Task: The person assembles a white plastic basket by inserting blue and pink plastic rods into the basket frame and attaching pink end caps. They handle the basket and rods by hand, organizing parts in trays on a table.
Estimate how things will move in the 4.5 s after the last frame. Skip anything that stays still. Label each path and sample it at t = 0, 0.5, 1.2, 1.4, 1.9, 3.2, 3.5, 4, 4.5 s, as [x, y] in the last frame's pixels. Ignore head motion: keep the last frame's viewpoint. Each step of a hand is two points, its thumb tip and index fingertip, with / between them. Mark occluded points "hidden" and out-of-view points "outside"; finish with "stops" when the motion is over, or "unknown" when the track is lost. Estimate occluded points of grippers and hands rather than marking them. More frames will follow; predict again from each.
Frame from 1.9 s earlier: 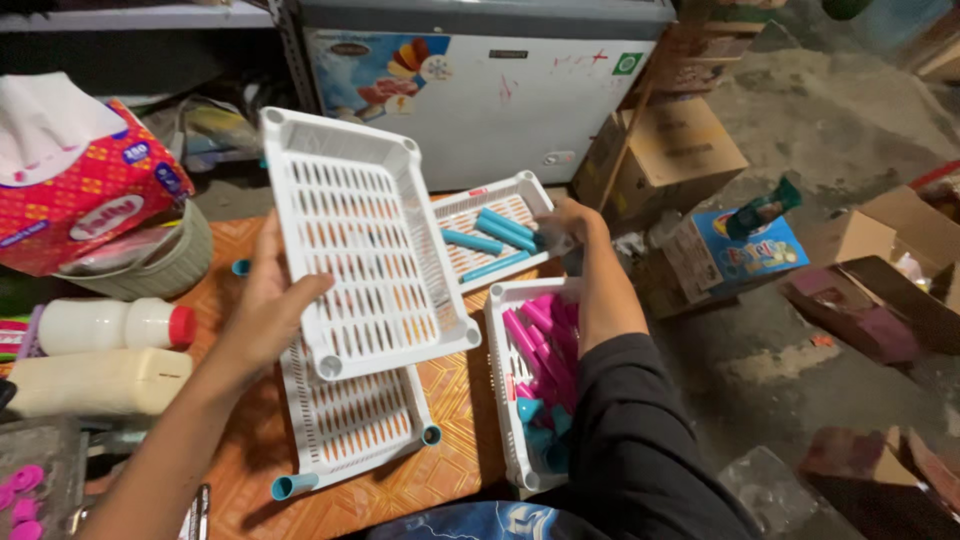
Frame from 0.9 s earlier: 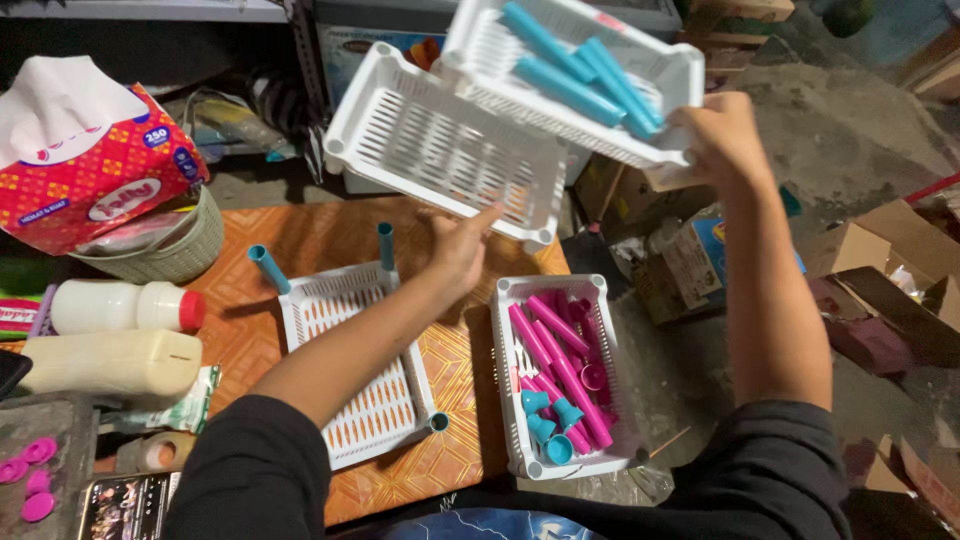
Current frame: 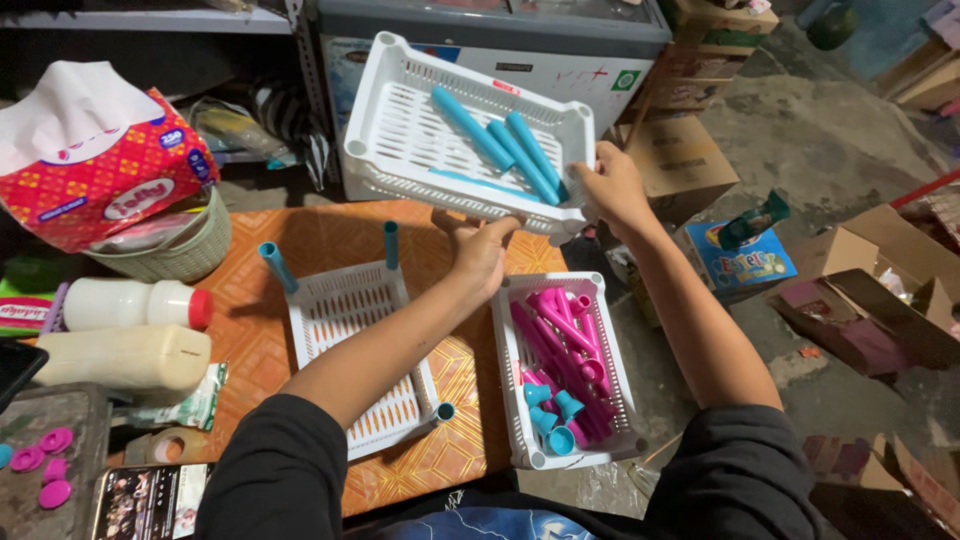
white slotted plastic basket: [459, 183] [478, 212] hidden hidden hidden hidden hidden hidden hidden
white basket of blue rods: [471, 135] [487, 157] [467, 224] [451, 217] stops
white slotted plastic basket: [362, 360] [362, 360] [335, 372] [343, 368] [344, 368] [347, 364] [348, 367] stops
blue plastic rod: [391, 245] [391, 245] [391, 245] [391, 245] [375, 250] [391, 246] [393, 230] [437, 195] hidden
left hand: [519, 222]/[491, 193] [490, 269]/[487, 247] [273, 314]/[283, 361] [302, 333]/[310, 344] [380, 344]/[339, 275] [386, 345]/[349, 270] [386, 347]/[355, 272] stops
right hand: [575, 165]/[580, 157] [564, 185]/[557, 181] [536, 190]/[545, 204] [484, 181]/[496, 213] [344, 238]/[387, 239] [367, 230]/[381, 249] [364, 207]/[377, 229] [421, 216]/[427, 205] [396, 258]/[401, 239]

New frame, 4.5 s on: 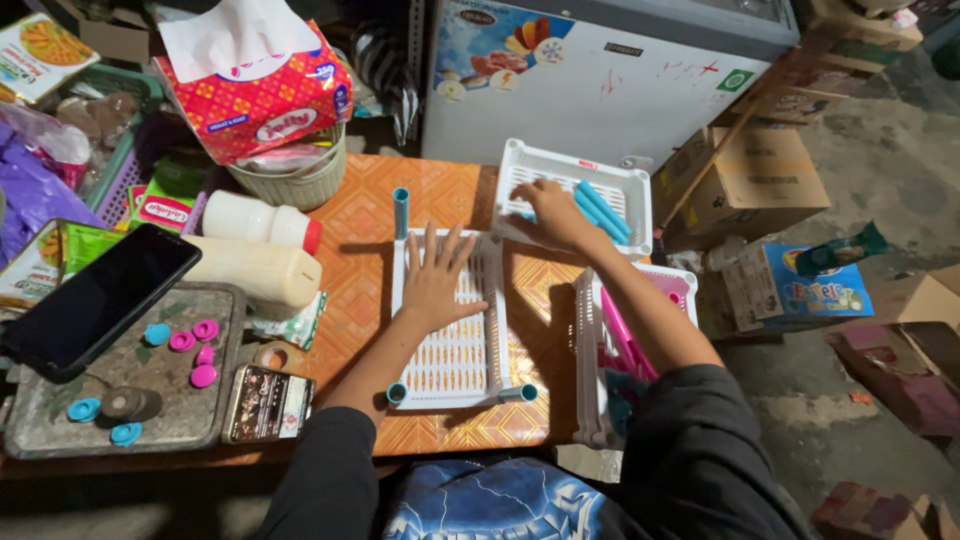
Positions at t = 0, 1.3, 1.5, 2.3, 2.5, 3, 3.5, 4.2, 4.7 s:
blue plastic rod: [401, 213] [396, 202] [394, 215] [387, 202] [396, 190] [544, 170] hidden hidden hidden
blue plastic rod: [518, 393] [518, 393] [518, 393] [518, 393] [518, 393] [518, 393] [518, 393] [544, 380] [553, 374]
blue plastic rod: [396, 395] [396, 395] [396, 395] [396, 395] [396, 395] [396, 395] [396, 395] [416, 399] [414, 399]
left hand: [486, 306]/[472, 230] [413, 187]/[400, 198] [411, 253]/[376, 228] [405, 280]/[400, 279] [401, 279]/[386, 257] [398, 276]/[377, 246] [411, 277]/[371, 246] [431, 374]/[420, 397] [428, 374]/[421, 394]
right hand: [511, 222]/[516, 205] [484, 252]/[497, 247] [480, 250]/[490, 246] [350, 189]/[375, 209] [366, 182]/[391, 186] [521, 171]/[529, 149] [555, 394]/[543, 341] [526, 356]/[527, 381] [524, 360]/[533, 382]

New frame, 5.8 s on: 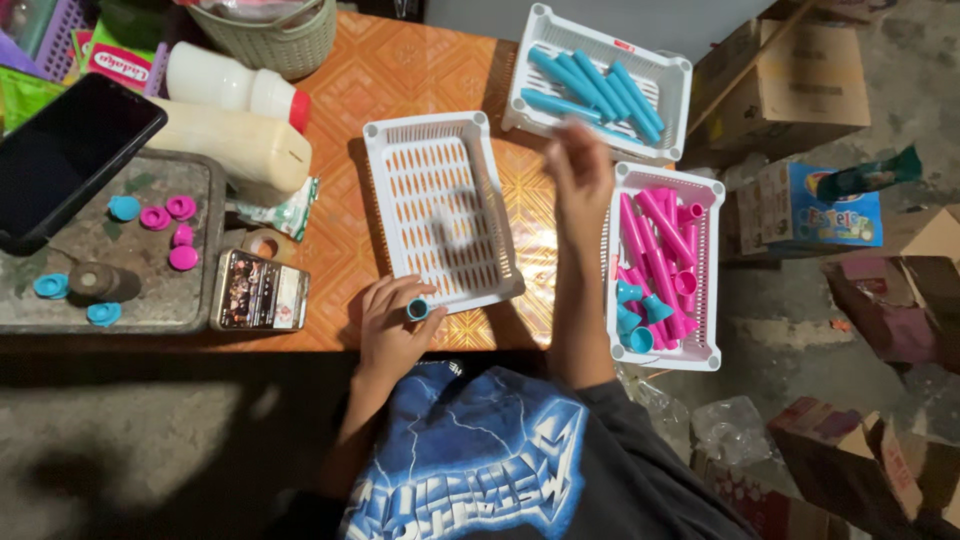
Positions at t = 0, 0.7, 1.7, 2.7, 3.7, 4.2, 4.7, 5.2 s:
white basket of blue rods: [598, 87] [598, 87] [598, 87] [607, 92] [482, 138] [480, 142] [467, 142] [440, 95]
white slotted plastic basket: [442, 214] [424, 215] [445, 230] [447, 226] [438, 192] [427, 184] hidden hidden
blue plastic rod: [417, 309] [440, 313] [578, 94] hidden hidden hidden hidden hidden
left hand: [442, 310]/[428, 293] [441, 308]/[435, 304] [406, 290]/[399, 270] [409, 251]/[394, 233] [457, 201]/[448, 195] [458, 207]/[445, 191] [504, 214]/[443, 186] [398, 133]/[373, 95]
right hand: [552, 151]/[567, 123] [410, 298]/[414, 325] [582, 105]/[574, 88] [572, 145]/[578, 119] [441, 197]/[438, 166] [440, 192]/[438, 167] [550, 134]/[563, 97] [486, 166]/[499, 145]

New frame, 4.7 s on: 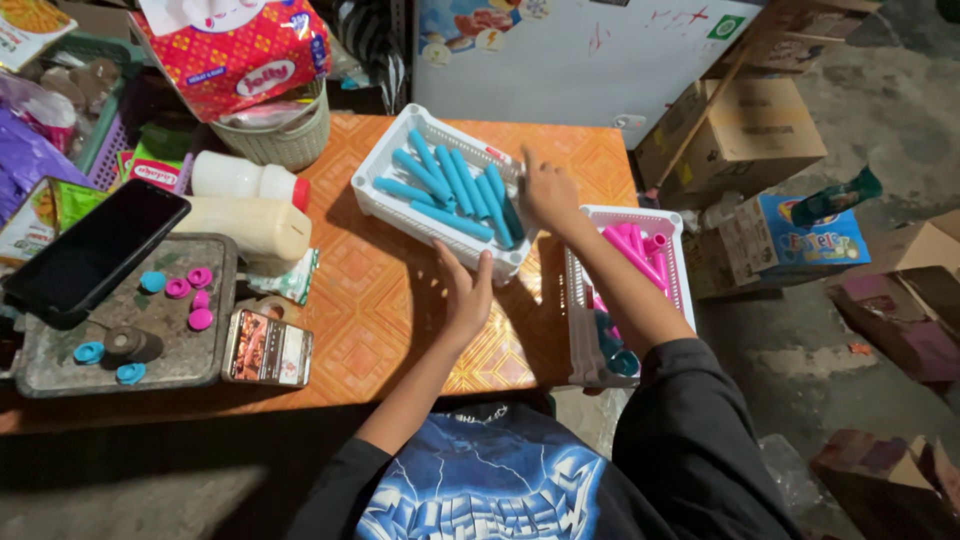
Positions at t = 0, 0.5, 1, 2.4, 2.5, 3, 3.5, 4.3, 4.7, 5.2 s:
white basket of blue rods: [447, 192] [422, 158] [411, 165] stops
white basket of pink rods: [627, 293] [627, 293] [627, 293] [627, 293] [627, 293] [548, 266] [555, 267] [569, 263] stops
bunch of blue plastic feet: [615, 348] [615, 348] [615, 348] [615, 348] [533, 326] [540, 334] [529, 282] [420, 200] stops
left hand: [489, 251]/[433, 234] [390, 195]/[366, 167] [554, 303]/[547, 258] [519, 309]/[515, 310] [527, 332]/[539, 297] [519, 346]/[556, 336] [529, 301]/[556, 274] [423, 311]/[426, 284] [319, 364]/[325, 342] [508, 293]/[498, 253]
right hand: [521, 179]/[527, 147] [469, 212]/[478, 193] [702, 259]/[719, 237] [580, 309]/[585, 316] [558, 323]/[568, 290] [602, 333]/[597, 334] [602, 333]/[601, 331] [654, 302]/[648, 303] [755, 369]/[735, 376] [612, 287]/[614, 273]

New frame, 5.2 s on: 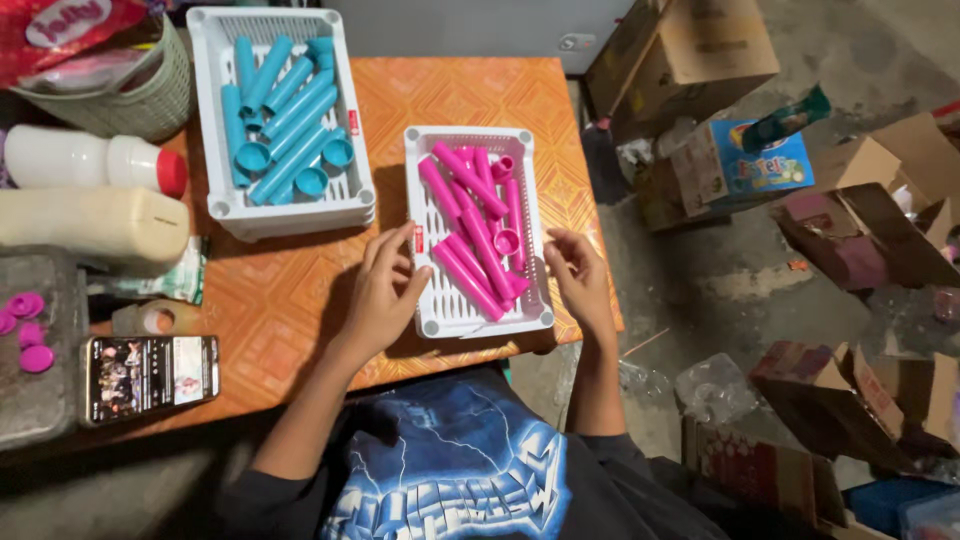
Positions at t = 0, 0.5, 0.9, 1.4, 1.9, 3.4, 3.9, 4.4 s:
left hand: [427, 270]/[412, 224] [410, 269]/[419, 245] [422, 276]/[423, 259] [428, 282]/[424, 258] [414, 267]/[420, 247] [404, 272]/[418, 263] [416, 304]/[414, 276] [436, 300]/[428, 272]
right hand: [546, 246]/[548, 230] [529, 276]/[528, 261] [526, 272]/[532, 263] [532, 272]/[538, 268] [531, 267]/[525, 260] [541, 256]/[532, 267] [545, 283]/[542, 279] [537, 280]/[538, 263]

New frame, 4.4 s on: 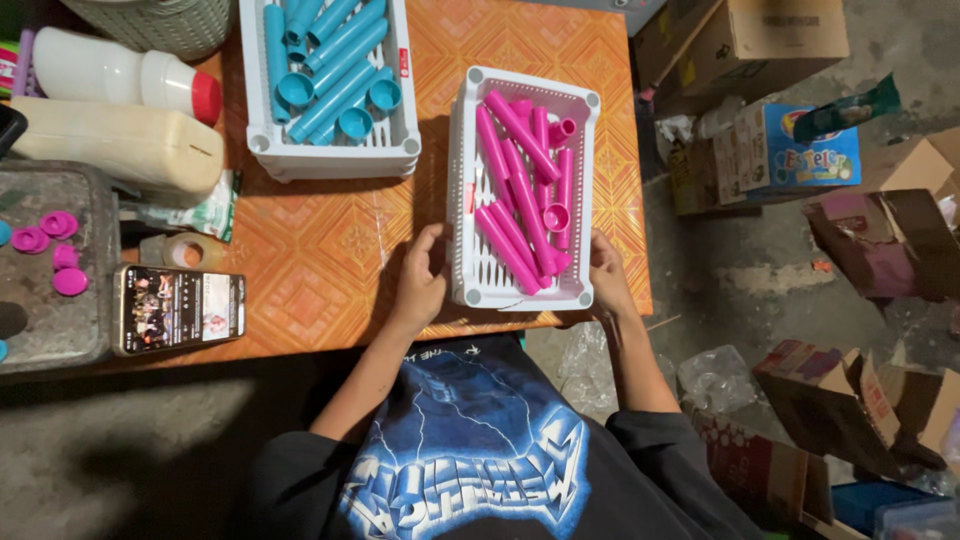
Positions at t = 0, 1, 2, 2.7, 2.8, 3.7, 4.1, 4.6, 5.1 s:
white basket of pink rods: [525, 189] [512, 190] [518, 190] [534, 194] [537, 203] [578, 227] [668, 207] [666, 202] [578, 208]
white slotted plastic basket: hidden hidden hidden hidden [468, 236] [493, 262] [521, 261] [533, 260] [412, 248]
left hand: [461, 261]/[457, 231] [460, 256]/[450, 225] [471, 271]/[454, 222] [456, 278]/[460, 234] [448, 255]/[448, 217] [466, 219]/[458, 193] [441, 253]/[453, 254] [474, 304]/[489, 297] [322, 238]/[339, 216]
right hand: [565, 255]/[570, 237] [554, 246]/[556, 238] [576, 247]/[568, 241] [596, 253]/[591, 220] [605, 257]/[594, 225] [616, 293]/[609, 272] [707, 271]/[701, 252] [705, 263]/[700, 241] [626, 262]/[620, 242]

